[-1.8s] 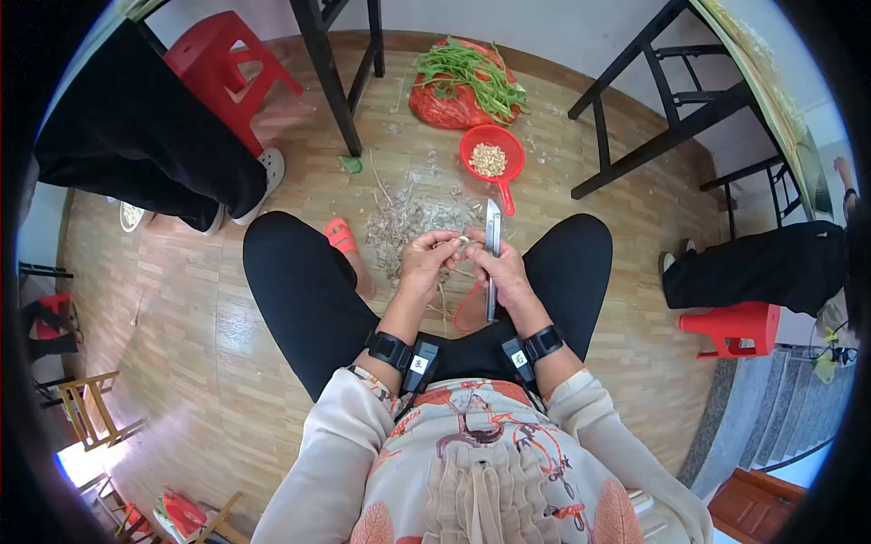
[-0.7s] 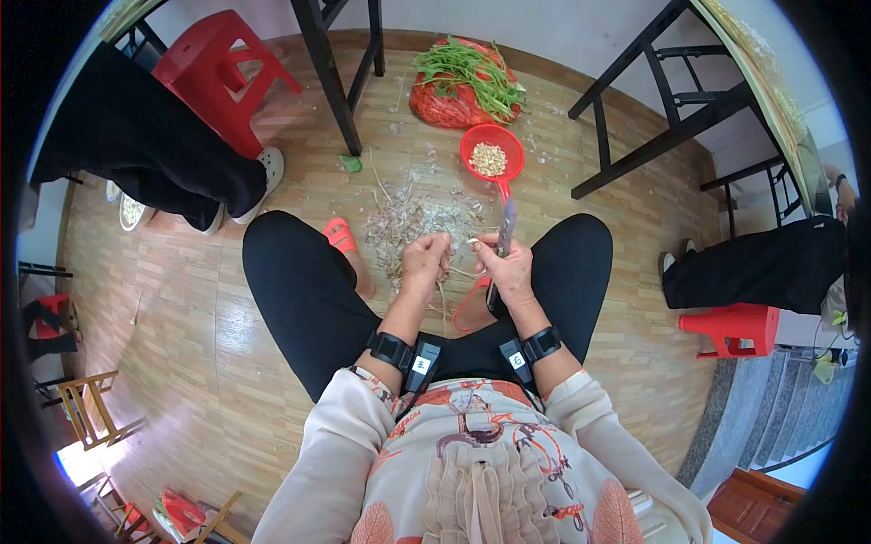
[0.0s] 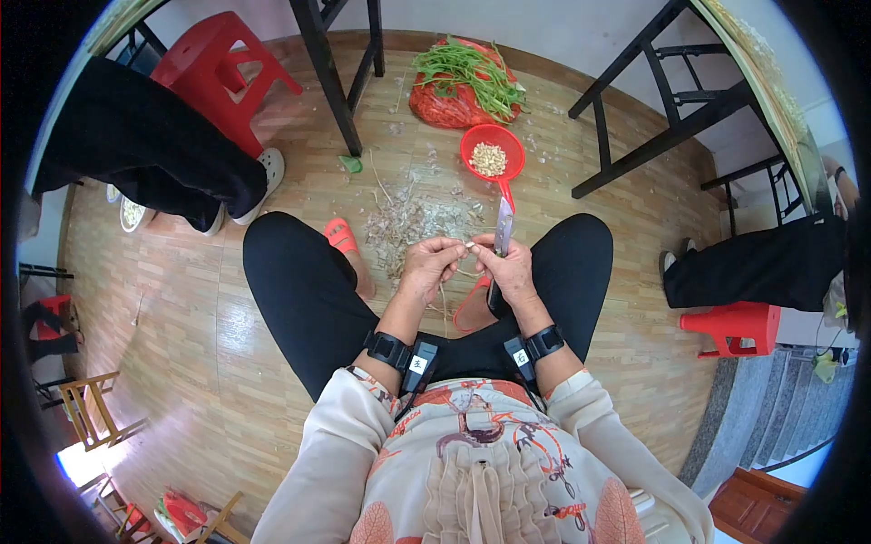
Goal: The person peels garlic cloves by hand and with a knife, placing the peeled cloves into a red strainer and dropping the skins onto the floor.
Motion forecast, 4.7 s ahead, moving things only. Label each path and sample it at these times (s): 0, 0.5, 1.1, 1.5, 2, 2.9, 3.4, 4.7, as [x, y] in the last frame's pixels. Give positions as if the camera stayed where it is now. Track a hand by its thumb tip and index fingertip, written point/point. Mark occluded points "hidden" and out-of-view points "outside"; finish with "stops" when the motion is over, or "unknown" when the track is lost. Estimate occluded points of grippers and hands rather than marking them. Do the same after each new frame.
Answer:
right hand: [475, 247]/[475, 242] [472, 250]/[472, 245] [478, 243]/[473, 241] [470, 248]/[468, 245] [489, 236]/[486, 233] [468, 256]/[471, 247] [468, 254]/[469, 250] [481, 241]/[477, 239]

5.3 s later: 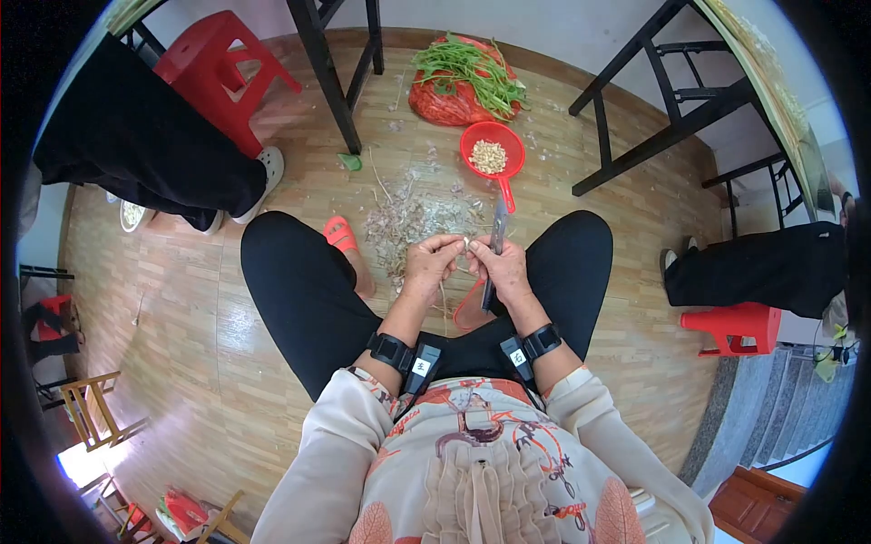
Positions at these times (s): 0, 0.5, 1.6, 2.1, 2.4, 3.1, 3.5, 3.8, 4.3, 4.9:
metal knife: [495, 249] [493, 249] [492, 250] [494, 249] [497, 248] [490, 247] [487, 247] [482, 251] [479, 255] [493, 251]

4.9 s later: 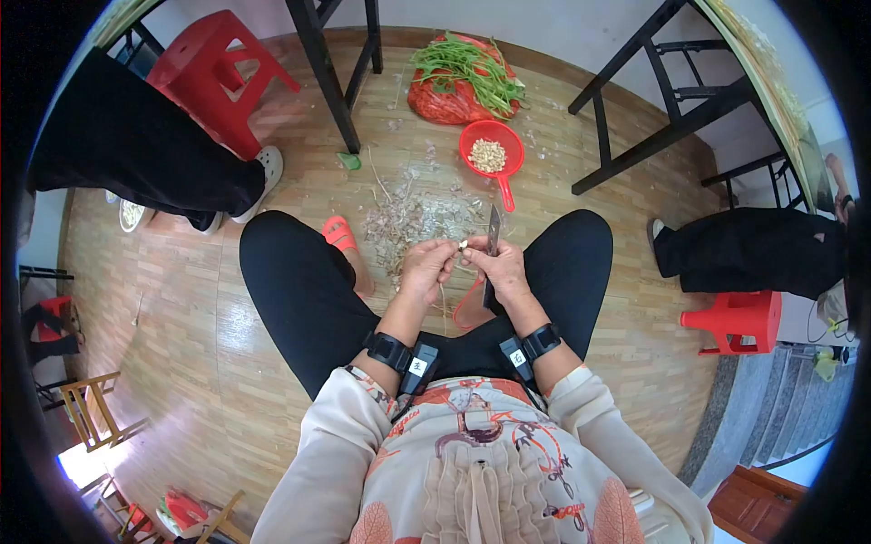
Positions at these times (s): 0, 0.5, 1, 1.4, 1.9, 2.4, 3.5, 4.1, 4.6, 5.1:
garlic clove: hidden hidden hidden hidden hidden hidden [449, 246] [471, 242] [470, 240] [478, 236]
left hand: [453, 244]/[455, 248] [449, 239]/[451, 241] [460, 244]/[461, 244] [460, 248]/[459, 249] [458, 246]/[460, 248] [448, 238]/[450, 242] [424, 220]/[458, 216] [463, 241]/[466, 239] [459, 240]/[463, 243] [469, 248]/[469, 243]
right hand: [467, 251]/[468, 243] [481, 238]/[477, 235] [469, 247]/[466, 242] [471, 252]/[469, 246] [469, 251]/[464, 244] [479, 238]/[475, 235] [455, 252]/[460, 245] [473, 244]/[474, 244] [476, 246]/[474, 247] [482, 240]/[483, 240]

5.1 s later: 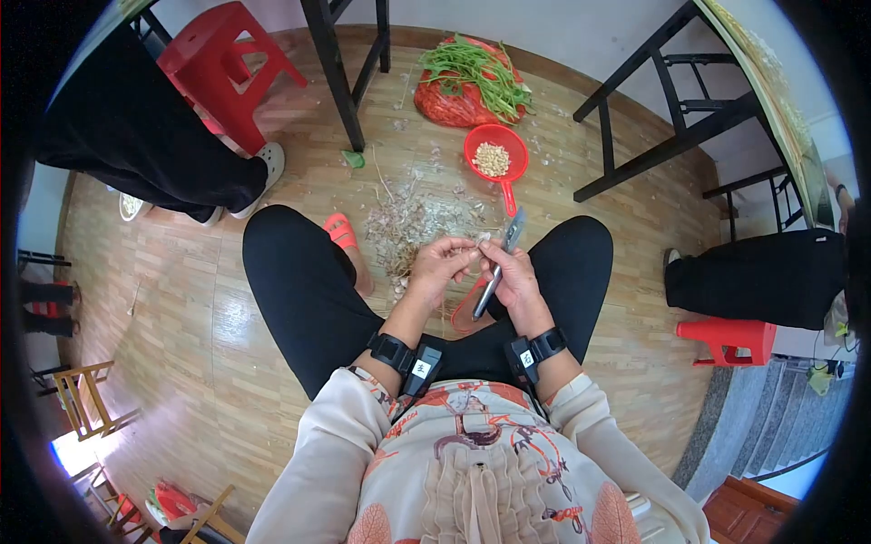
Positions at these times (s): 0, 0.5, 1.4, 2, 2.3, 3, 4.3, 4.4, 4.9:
metal knife: [501, 258] [499, 254] [500, 252] [496, 254] [492, 258] [457, 254] [474, 270] [479, 264] [482, 253]
garlic clove: [482, 239] [474, 243] [471, 247] [471, 245] [470, 244] [448, 245] [454, 233] stops
left hand: [472, 251]/[472, 246] [472, 249]/[468, 249] [466, 247]/[464, 246] [468, 249]/[465, 245] [466, 247]/[464, 246] [449, 247]/[450, 242] [454, 236]/[455, 232] stops
right hand: [486, 243]/[486, 243] [481, 245]/[479, 244] [476, 248]/[477, 248] [475, 250]/[472, 249] [477, 248]/[472, 249] [459, 261]/[464, 234] [474, 244]/[456, 255] [483, 239]/[460, 252] [465, 251]/[462, 246]

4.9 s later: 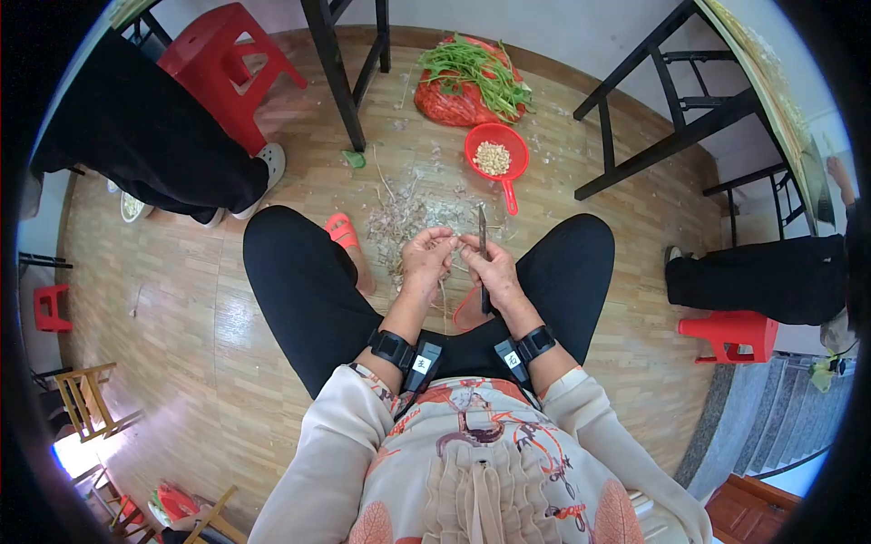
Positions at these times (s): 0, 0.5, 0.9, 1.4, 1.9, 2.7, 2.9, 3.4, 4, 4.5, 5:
metal knife: [483, 252] [493, 249] [491, 248] [486, 251] [485, 255] [492, 253] [490, 251] [506, 244] [501, 249] stops
garlic clove: [456, 235] [464, 243] [468, 241] [465, 245] [465, 253] [463, 255] [466, 255] [479, 250] stops
left hand: [455, 239]/[453, 232] [464, 249]/[463, 245] [463, 244]/[461, 240] [464, 249]/[462, 248] [463, 253]/[463, 253] [462, 252]/[465, 259] [466, 255]/[470, 263] stops
right hand: [466, 249]/[463, 244] [468, 248]/[469, 242] [468, 248]/[470, 242] [468, 253]/[474, 247] [471, 260]/[474, 258] [471, 257]/[472, 257] [474, 254]/[472, 254] [489, 244]/[485, 247] [483, 247]/[480, 249] stops

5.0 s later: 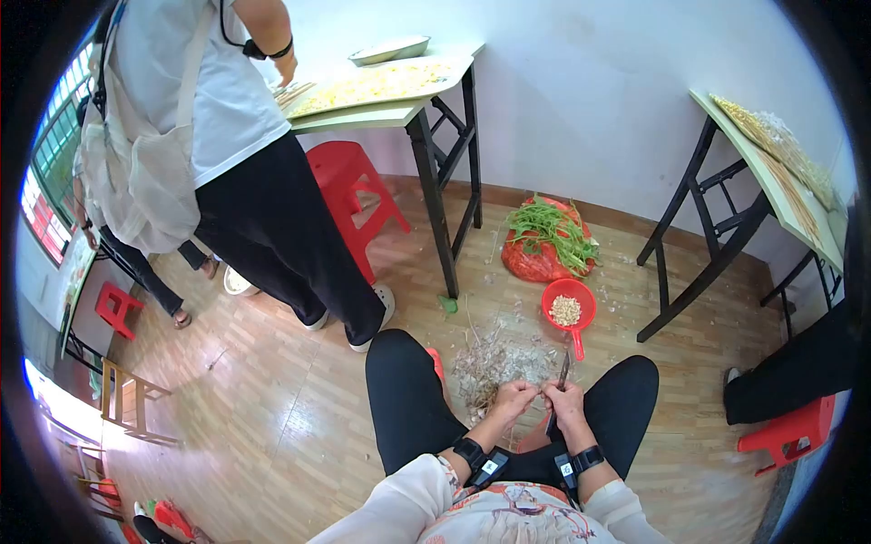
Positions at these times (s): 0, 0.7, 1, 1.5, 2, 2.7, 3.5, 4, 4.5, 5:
metal knife: [561, 385] [553, 388] [553, 386] [564, 389] [595, 324] [575, 383] [553, 392] [543, 390] [540, 387] [548, 386]
left hand: [537, 389]/[537, 393] [529, 391]/[527, 397] [531, 384]/[530, 389] [530, 381]/[532, 384] [518, 371]/[529, 374] [515, 367]/[518, 366] [515, 368]/[520, 366] [513, 364]/[517, 372] [525, 370]/[522, 380] [530, 376]/[531, 380]
right hand: [545, 385]/[544, 388] [540, 388]/[541, 387] [539, 385]/[536, 385] [553, 377]/[550, 378] [583, 311]/[581, 314] [568, 363]/[564, 372] [552, 374]/[544, 378] [548, 374]/[533, 376] [524, 390]/[529, 384] [537, 383]/[539, 385]

